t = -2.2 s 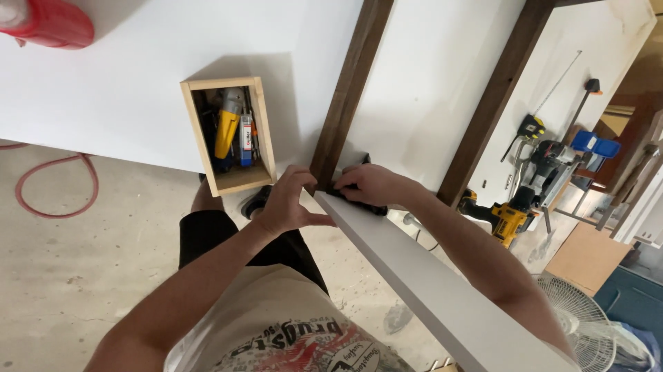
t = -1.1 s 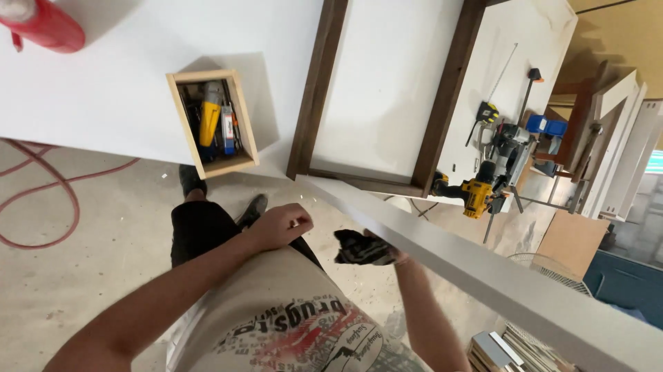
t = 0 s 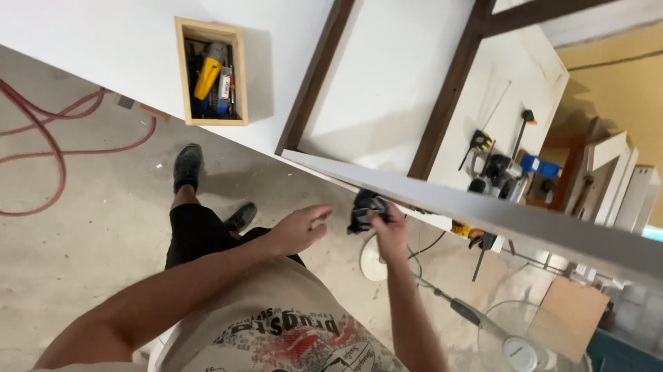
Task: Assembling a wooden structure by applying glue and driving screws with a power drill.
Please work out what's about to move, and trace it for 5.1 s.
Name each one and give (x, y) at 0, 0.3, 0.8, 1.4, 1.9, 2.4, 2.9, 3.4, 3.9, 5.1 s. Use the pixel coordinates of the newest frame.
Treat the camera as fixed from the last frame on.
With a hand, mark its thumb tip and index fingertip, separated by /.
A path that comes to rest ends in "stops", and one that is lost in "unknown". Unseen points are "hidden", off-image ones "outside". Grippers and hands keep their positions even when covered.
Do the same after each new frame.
black rag: (367, 211) (358, 143) (315, 142) (326, 150) (377, 184) (268, 206) outside outside outside outside
left hand: (326, 225)/(332, 207) (291, 174)/(281, 150) (295, 166)/(287, 133) (293, 169)/(286, 135) (288, 167)/(279, 136) (287, 232)/(261, 201) (4, 35)/outside outside outside (251, 148)/(249, 126)
right hand: (372, 210)/(373, 203) (358, 149)/(358, 131) (311, 157)/(317, 138) (327, 166)/(330, 143) (395, 181)/(391, 181) (283, 206)/(287, 203) (247, 218)/(249, 219) (254, 223)/(257, 237) (287, 217)/(275, 225) (320, 167)/(324, 163)

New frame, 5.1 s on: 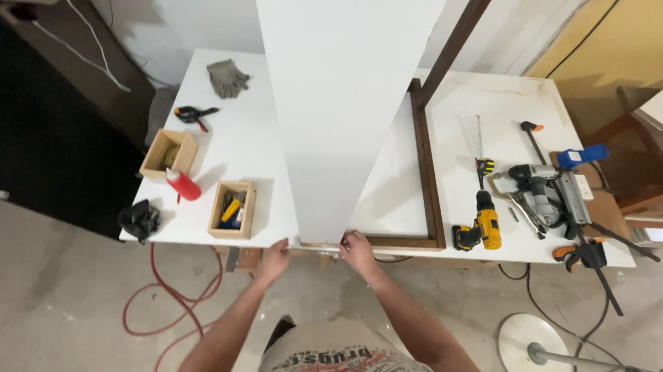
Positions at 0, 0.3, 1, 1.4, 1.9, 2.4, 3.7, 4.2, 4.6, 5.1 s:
yellow cordless drill: (484, 226) (484, 226) (484, 226) (484, 226) (484, 226) (484, 226) (484, 226) (484, 226) (495, 225) (531, 216)
left hand: (290, 252)/(286, 239) (299, 253)/(306, 245) (303, 255)/(303, 244) (300, 255)/(301, 243) (306, 283)/(310, 280) (290, 270)/(287, 271) (293, 289)/(284, 294) (311, 283)/(302, 290) (350, 288)/(344, 292) (292, 280)/(291, 285)
right hand: (338, 243)/(342, 240) (338, 252)/(339, 238) (334, 255)/(339, 242) (337, 261)/(340, 243) (325, 274)/(323, 295) (310, 285)/(314, 283) (367, 292)/(370, 305) (461, 244)/(482, 245) (474, 233)/(488, 235) (507, 231)/(526, 230)

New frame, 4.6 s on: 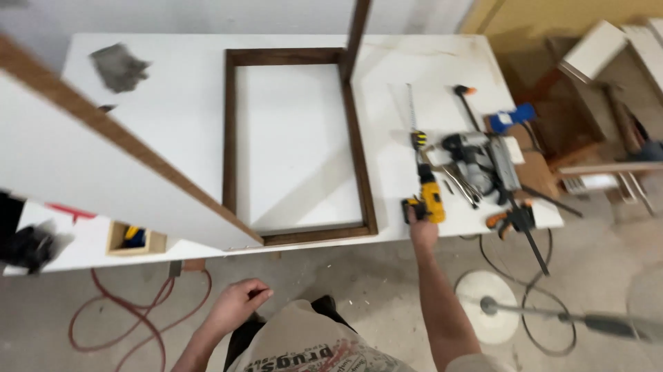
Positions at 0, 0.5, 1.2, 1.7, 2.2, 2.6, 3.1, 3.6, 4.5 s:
red glue bottle: (70, 212) (70, 212) (70, 212) (67, 200) (33, 185) (137, 281) (218, 301) hidden hidden
yellow cordless drill: (428, 199) (457, 188) (438, 188) stops
wooden box with yellow knife and small tools: (135, 239) (135, 239) (126, 221) (99, 230) (99, 230) (99, 230) (99, 230) (99, 230) hidden
left hand: (269, 293)/(265, 297) (208, 291)/(208, 297) (146, 244)/(140, 242) (78, 207)/(48, 199) (57, 191)/(21, 179) (132, 289)/(130, 254) (189, 357)/(173, 268) unknown
right hand: (412, 208)/(427, 208) (444, 201)/(463, 198) (306, 297)/(314, 294) (232, 293)/(241, 293) (212, 301)/(223, 298) (138, 328)/(160, 263) (265, 331)/(247, 259) unknown

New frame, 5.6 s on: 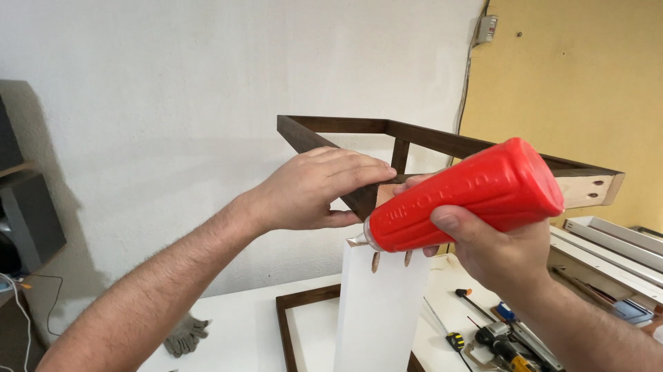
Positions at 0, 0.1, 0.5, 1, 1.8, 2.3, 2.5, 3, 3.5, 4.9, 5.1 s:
red glue bottle: (461, 198) (461, 197) (463, 196) (465, 190) (465, 182) (429, 183) (431, 185) (449, 199) (471, 206) (546, 204) (558, 217)
right hand: (439, 213)/(438, 177) (435, 212)/(432, 176) (444, 208)/(445, 165) (443, 194)/(430, 167) (441, 193)/(442, 149) (407, 185)/(412, 153) (408, 186)/(418, 156) (420, 204)/(422, 173) (438, 216)/(440, 180) (504, 215)/(525, 173) (502, 234)/(527, 181)

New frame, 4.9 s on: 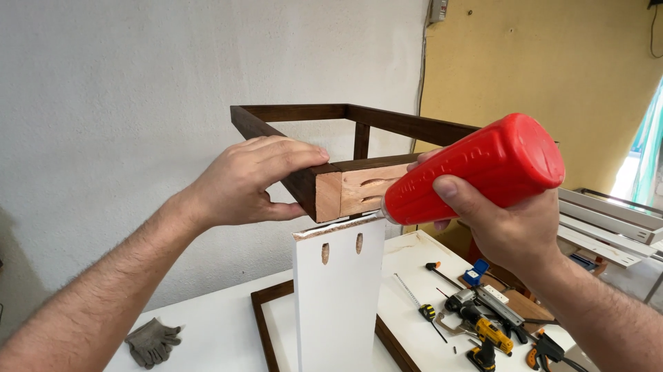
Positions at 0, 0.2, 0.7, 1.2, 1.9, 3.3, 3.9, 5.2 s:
red glue bottle: (471, 173) (477, 183) (474, 339) outside outside outside stops
left hand: (311, 206)/(325, 160) (309, 207)/(323, 161) (307, 210)/(318, 162) (203, 317)/(175, 290) outside outside outside outside
right hand: (444, 187)/(462, 145) (441, 206)/(461, 152) (513, 334)/(463, 316) outside outside outside outside outside

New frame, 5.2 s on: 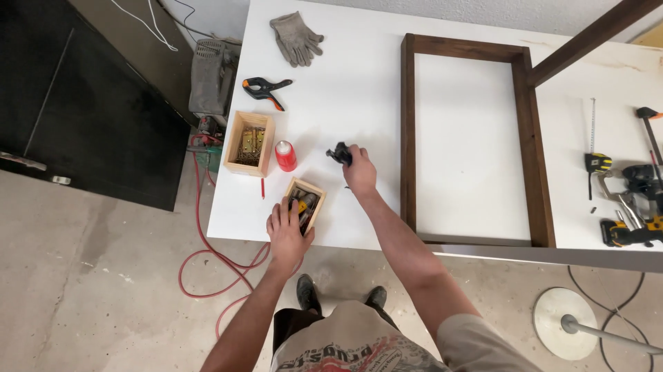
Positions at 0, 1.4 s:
black rag: (341, 154) (254, 235)
wooden box with yellow knife and small tools: (301, 206) (285, 209)
left hand: (310, 228)/(294, 202) (244, 240)/(236, 225)
right hand: (347, 164)/(350, 154) (280, 239)/(280, 221)

